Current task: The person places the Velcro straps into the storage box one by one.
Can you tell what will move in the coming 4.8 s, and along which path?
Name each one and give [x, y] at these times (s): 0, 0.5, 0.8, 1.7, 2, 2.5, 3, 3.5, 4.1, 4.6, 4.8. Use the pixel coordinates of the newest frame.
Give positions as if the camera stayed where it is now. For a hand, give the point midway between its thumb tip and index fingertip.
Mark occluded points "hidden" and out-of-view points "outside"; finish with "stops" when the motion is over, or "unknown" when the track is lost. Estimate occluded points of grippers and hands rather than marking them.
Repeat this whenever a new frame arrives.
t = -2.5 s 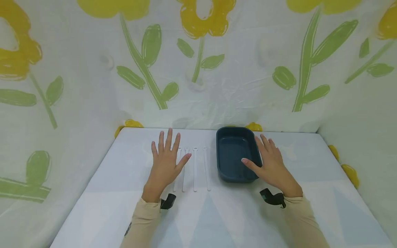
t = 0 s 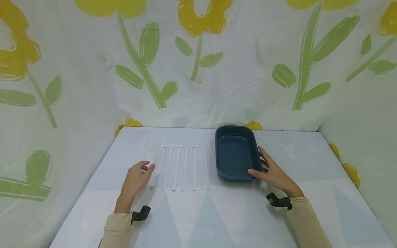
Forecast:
left hand: [150, 165] [151, 169] [152, 171] [154, 177] [154, 177] [153, 177] [153, 178] [153, 178] [153, 176] [155, 174] [155, 172]

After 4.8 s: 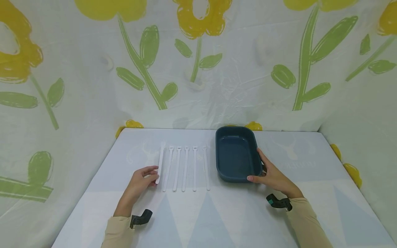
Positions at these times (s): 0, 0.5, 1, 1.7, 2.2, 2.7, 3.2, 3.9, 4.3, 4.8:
white Velcro strap: [161, 163] [163, 160] [165, 159] [173, 155] [177, 153] [182, 151] [189, 149] [200, 148] [206, 148] [214, 147]
left hand: [156, 173] [159, 170] [161, 168] [169, 164] [174, 162] [179, 161] [187, 159] [197, 158] [203, 158] [211, 157]

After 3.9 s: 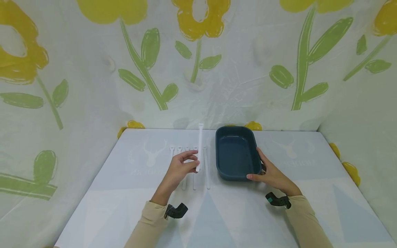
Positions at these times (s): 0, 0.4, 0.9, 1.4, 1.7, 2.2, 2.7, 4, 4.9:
white Velcro strap: [200, 147] [206, 147] [214, 147] [221, 146] [226, 148] [231, 148] [235, 147] [243, 147] [245, 147]
left hand: [197, 157] [203, 157] [211, 156] [219, 156] [223, 157] [229, 157] [234, 157] [243, 156] [245, 157]

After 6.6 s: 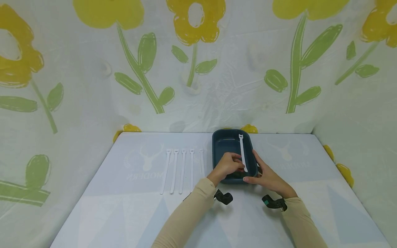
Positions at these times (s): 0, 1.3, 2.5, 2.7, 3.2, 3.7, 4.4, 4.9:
left hand: [243, 162] [243, 164] [241, 161] [238, 158] [228, 149] [202, 144] [172, 145] [162, 145]

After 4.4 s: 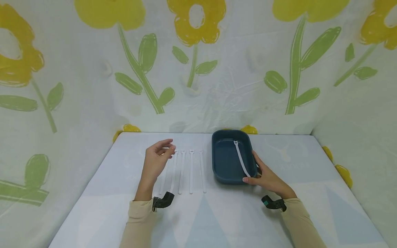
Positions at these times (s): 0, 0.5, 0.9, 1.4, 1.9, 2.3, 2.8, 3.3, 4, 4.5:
left hand: [172, 145] [162, 145] [157, 147] [157, 154] [159, 159] [160, 162] [162, 167] [163, 172] stops

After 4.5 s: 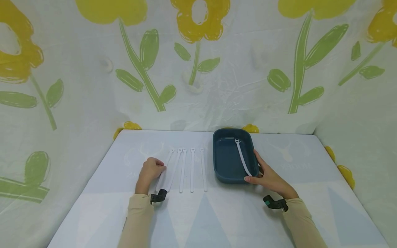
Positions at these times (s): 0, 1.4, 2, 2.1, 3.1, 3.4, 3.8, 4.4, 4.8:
white Velcro strap: [164, 169] [167, 165] [169, 164] [169, 163] [175, 161] [178, 160] [180, 160] [185, 157] [189, 156]
left hand: [162, 168] [164, 163] [166, 161] [166, 161] [171, 159] [174, 158] [177, 156] [182, 155] [186, 153]

